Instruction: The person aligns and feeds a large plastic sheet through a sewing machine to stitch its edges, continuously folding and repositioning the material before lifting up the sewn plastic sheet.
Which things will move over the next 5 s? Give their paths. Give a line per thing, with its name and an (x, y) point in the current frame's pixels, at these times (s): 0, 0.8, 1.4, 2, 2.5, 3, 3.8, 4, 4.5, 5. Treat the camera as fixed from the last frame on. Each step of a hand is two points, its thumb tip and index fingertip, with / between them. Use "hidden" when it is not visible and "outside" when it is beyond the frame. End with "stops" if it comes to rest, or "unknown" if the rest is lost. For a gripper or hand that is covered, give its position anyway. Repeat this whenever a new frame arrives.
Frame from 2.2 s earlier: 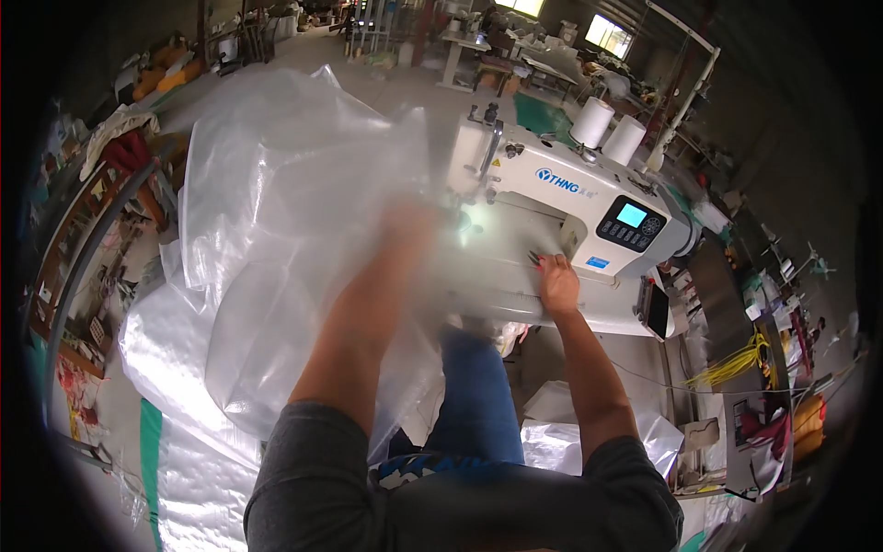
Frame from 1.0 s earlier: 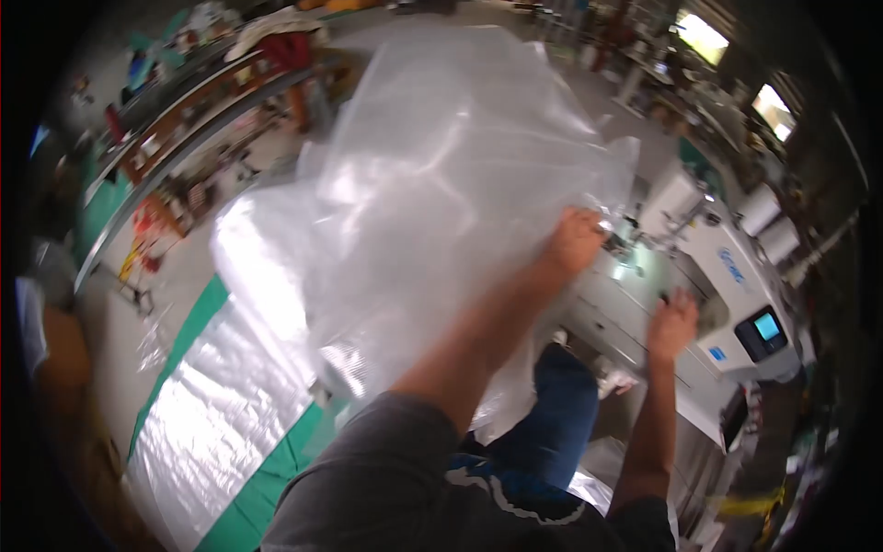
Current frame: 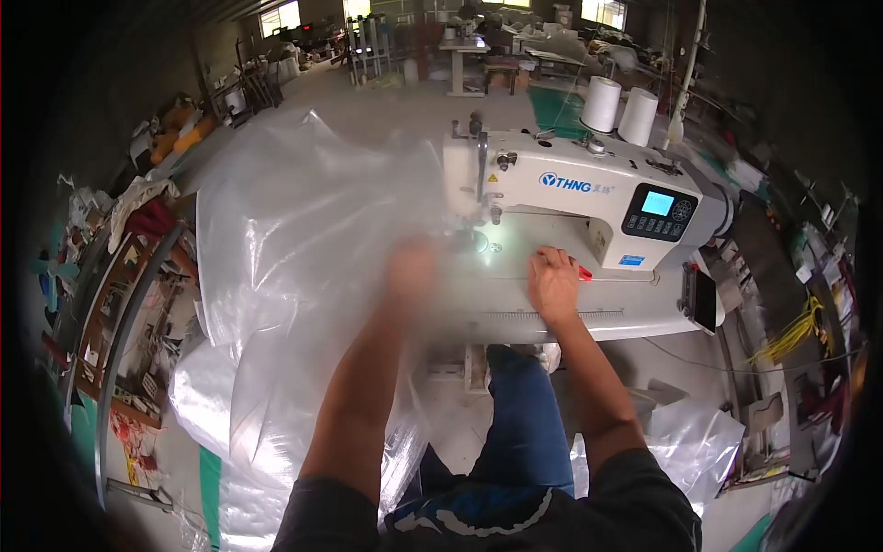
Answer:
large translucent plastic sheet: (310, 269) (277, 331) (293, 299) (300, 288) (290, 287) (286, 333) (106, 442) hidden (186, 529) (280, 499)
left hand: (431, 251)/(428, 250) (352, 289)/(353, 267) (292, 374)/(288, 359) (243, 332)/(224, 324) (201, 360)/(198, 354) (235, 398)/(216, 384) unknown
right hand: (532, 266)/(534, 262) (521, 267)/(519, 263) (339, 271)/(349, 230) (335, 279)/(343, 242) (332, 280)/(343, 241) (374, 299)/(368, 259) (217, 362)/(212, 356) (162, 492)/(132, 465) (216, 430)/(207, 426) (298, 354)/(304, 353)

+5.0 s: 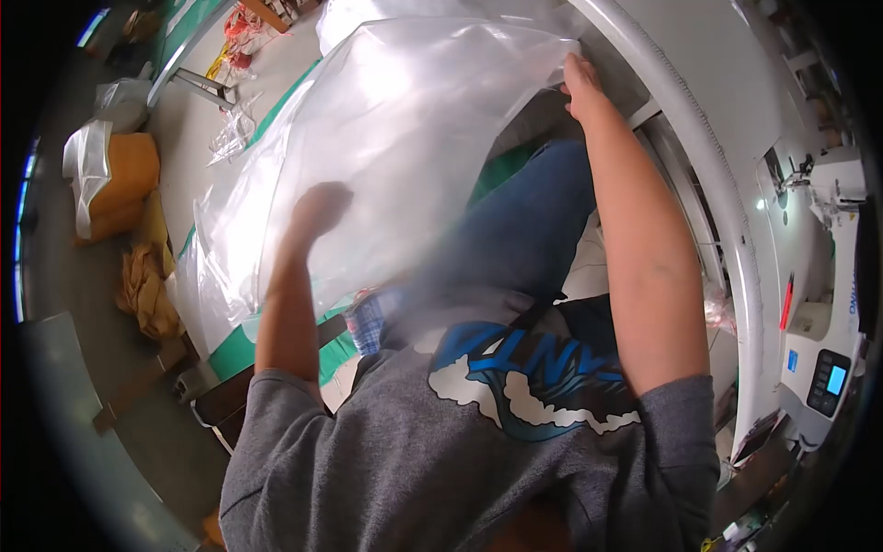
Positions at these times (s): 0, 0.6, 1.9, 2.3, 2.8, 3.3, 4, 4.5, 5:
large translucent plastic sheet: (386, 159) (434, 113) (336, 69) outside (377, 89) (383, 101) (391, 106) (396, 101) (399, 102)
left hand: (351, 196)/(343, 202) (611, 26)/(616, 30) unknown
right hand: (566, 54)/(564, 60) (630, 191)/(604, 173) (541, 148)/(524, 147) (664, 291)/(632, 277) (625, 242)/(614, 235) (603, 241)/(592, 235) (634, 258)/(640, 252) (679, 310)/(658, 315) (803, 478)/(800, 466)

